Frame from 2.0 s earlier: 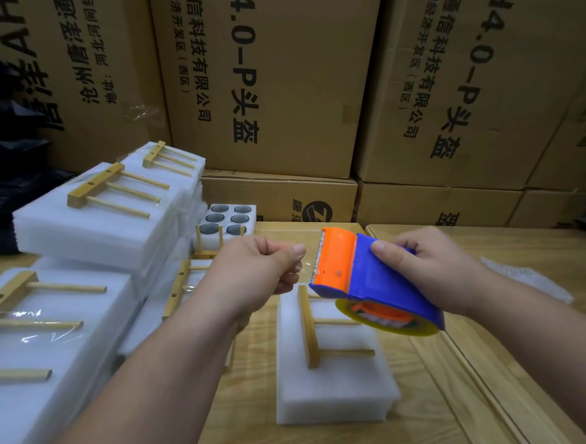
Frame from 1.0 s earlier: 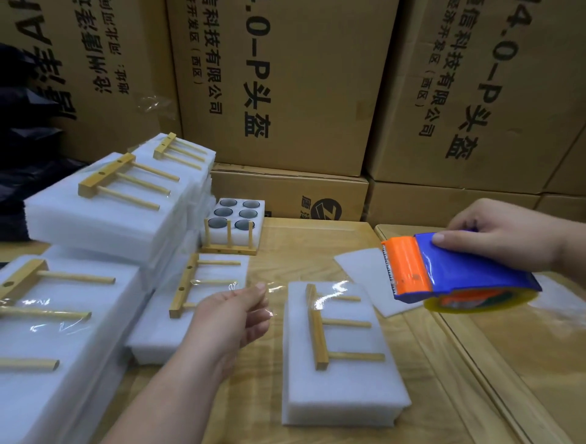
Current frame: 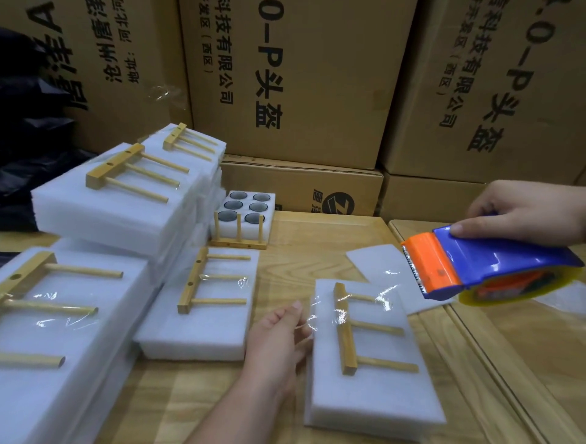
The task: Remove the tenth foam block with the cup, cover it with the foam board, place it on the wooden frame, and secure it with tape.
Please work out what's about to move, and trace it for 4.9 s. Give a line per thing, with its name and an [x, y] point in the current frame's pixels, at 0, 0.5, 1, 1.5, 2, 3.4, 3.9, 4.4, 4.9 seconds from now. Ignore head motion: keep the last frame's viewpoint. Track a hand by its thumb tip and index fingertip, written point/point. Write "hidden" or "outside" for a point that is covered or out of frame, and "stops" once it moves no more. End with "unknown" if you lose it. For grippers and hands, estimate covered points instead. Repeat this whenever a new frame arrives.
blue and orange tape dispenser: [487, 266] [475, 274] [469, 285] [476, 294] [477, 299] [531, 341] [511, 341] [484, 335] [470, 345]
left hand: [300, 307]/[299, 311] [299, 312]/[298, 319] [307, 321]/[311, 339] [308, 332]/[293, 315] [419, 345]/[365, 270] [411, 332]/[408, 304] [404, 330]/[402, 305] stops
right hand: [452, 218]/[466, 245] [436, 233]/[463, 257] [432, 245]/[454, 267] [436, 255]/[458, 275] [440, 259]/[471, 287] [503, 298]/[514, 328] [464, 310]/[504, 323] [420, 307]/[455, 302] [422, 299]/[437, 302]

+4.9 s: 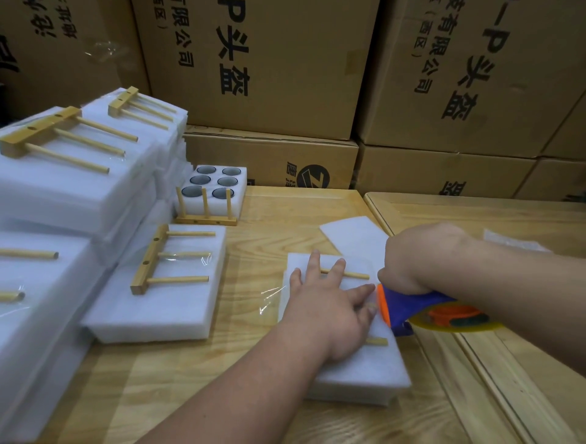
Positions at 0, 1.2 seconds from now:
blue and orange tape dispenser: [432, 309] [466, 307]
white foam block with foam cover: [357, 364] [344, 331]
wooden three-peg rack: [374, 341] [327, 303]
left hand: [372, 302]/[372, 277] [291, 292]/[288, 263]
right hand: [389, 267]/[404, 269] [402, 302]/[400, 276]

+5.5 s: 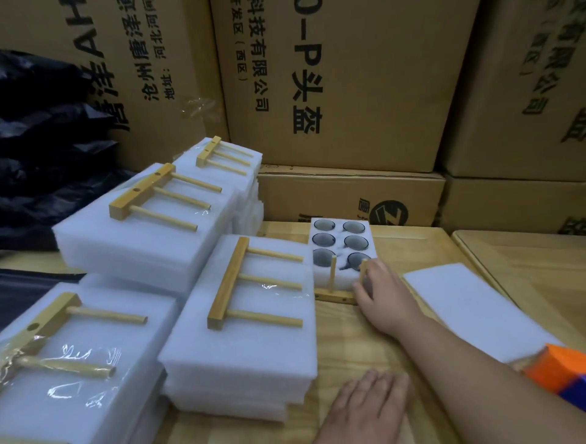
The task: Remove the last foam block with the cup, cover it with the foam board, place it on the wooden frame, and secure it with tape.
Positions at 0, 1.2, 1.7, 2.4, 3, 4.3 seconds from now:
foam block with six cups: [340, 249] [437, 382] [438, 384] [436, 385] [447, 403] [449, 424]
wooden three-peg rack: [333, 289] outside outside [349, 417] outside outside
left hand: outside/[415, 427] outside/[407, 421] outside [350, 407]/[339, 430] outside outside/[404, 431]
right hand: [355, 282]/[365, 284] outside outside outside/[483, 443] outside [505, 378]/[492, 359]

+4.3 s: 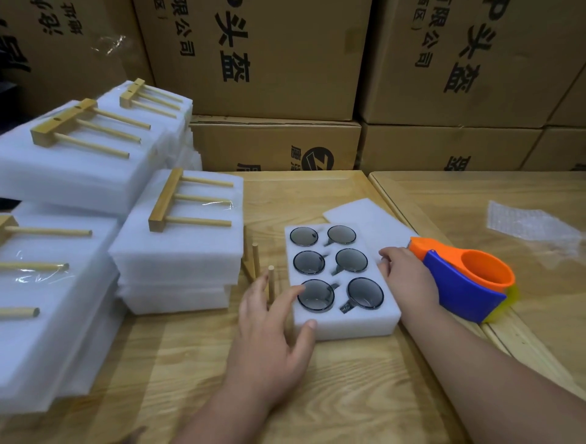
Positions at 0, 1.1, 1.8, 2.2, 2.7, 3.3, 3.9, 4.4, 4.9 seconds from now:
blue and orange tape dispenser: [465, 278] [471, 274] [499, 284] [538, 310] stops
foam block with six cups: [337, 276] [337, 282] [337, 282] [337, 282] [337, 282] [337, 282] [311, 303] [345, 312] [363, 325]
thin white foam sheet: [369, 226] [369, 226] [369, 226] [369, 226] [373, 223] [350, 239] [356, 292] [346, 291] [364, 307]
left hand: [311, 324]/[308, 286] [297, 314]/[298, 296] [357, 355]/[365, 327] [345, 363]/[347, 318] [343, 363]/[351, 321] [330, 340]/[334, 310] [314, 322]/[306, 284] [317, 321]/[297, 278] [329, 334]/[320, 285]
right hand: [386, 259]/[381, 251] [405, 266]/[403, 254] [481, 300]/[526, 323] [437, 274]/[441, 255] [377, 249]/[385, 256] [358, 258]/[375, 266] [370, 276]/[376, 275] [359, 270]/[354, 271] [382, 280]/[378, 281]

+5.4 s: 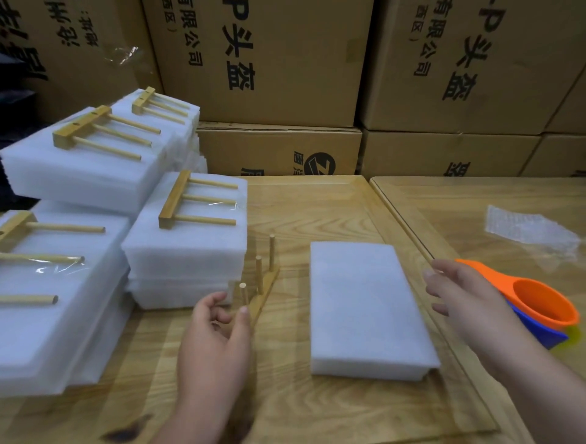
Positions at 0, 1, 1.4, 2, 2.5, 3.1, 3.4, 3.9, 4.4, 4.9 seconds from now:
blue and orange tape dispenser: [531, 304] [531, 304] [531, 304] [531, 304] [531, 304] [531, 304] [492, 298] [472, 266] [424, 252] [430, 251]
wooden three-peg rack: [258, 291] [341, 259] [358, 278] [350, 287] stops
left hand: [243, 309]/[230, 297] [370, 300]/[366, 299] [386, 306]/[381, 306] [321, 302]/[321, 273] [319, 303]/[316, 271] [297, 299]/[312, 282] [286, 306]/[300, 298] [308, 287]/[310, 267] [392, 279]/[391, 236] [356, 217]/[368, 226]
right hand: [429, 271]/[426, 256] [440, 299]/[424, 304] [437, 300]/[423, 307] [405, 276]/[398, 260] [393, 287]/[386, 277] [445, 262]/[441, 257] [480, 294]/[518, 303] [481, 297]/[487, 284] [428, 305]/[422, 276] [434, 297]/[412, 274]

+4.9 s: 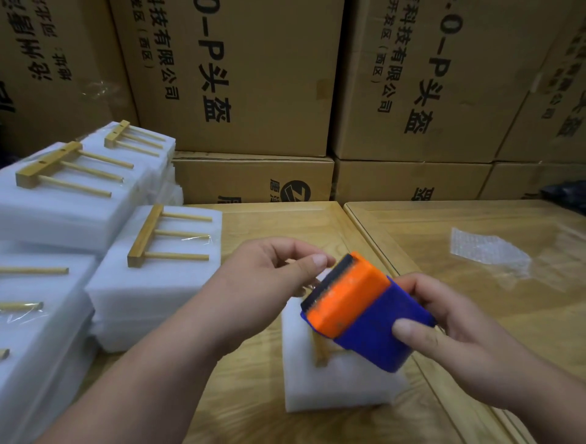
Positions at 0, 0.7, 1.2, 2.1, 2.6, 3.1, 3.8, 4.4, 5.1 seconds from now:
blue and orange tape dispenser: [364, 311] [343, 259] [375, 251] [462, 263] [432, 258] [418, 262] [421, 277] [425, 285] [475, 292]
left hand: [322, 255]/[333, 263] [290, 219]/[300, 235] [295, 204]/[306, 212] [253, 257]/[263, 263] [259, 297]/[266, 298] [265, 315]/[273, 318] [274, 321]/[272, 335] [389, 335]/[349, 270] [389, 340]/[353, 278]
right hand: [394, 332]/[376, 308] [363, 234]/[369, 257] [399, 226]/[406, 248] [448, 223]/[447, 244] [418, 225]/[431, 247] [397, 232]/[422, 252] [403, 250]/[420, 266] [406, 256]/[430, 274] [453, 267]/[470, 294]

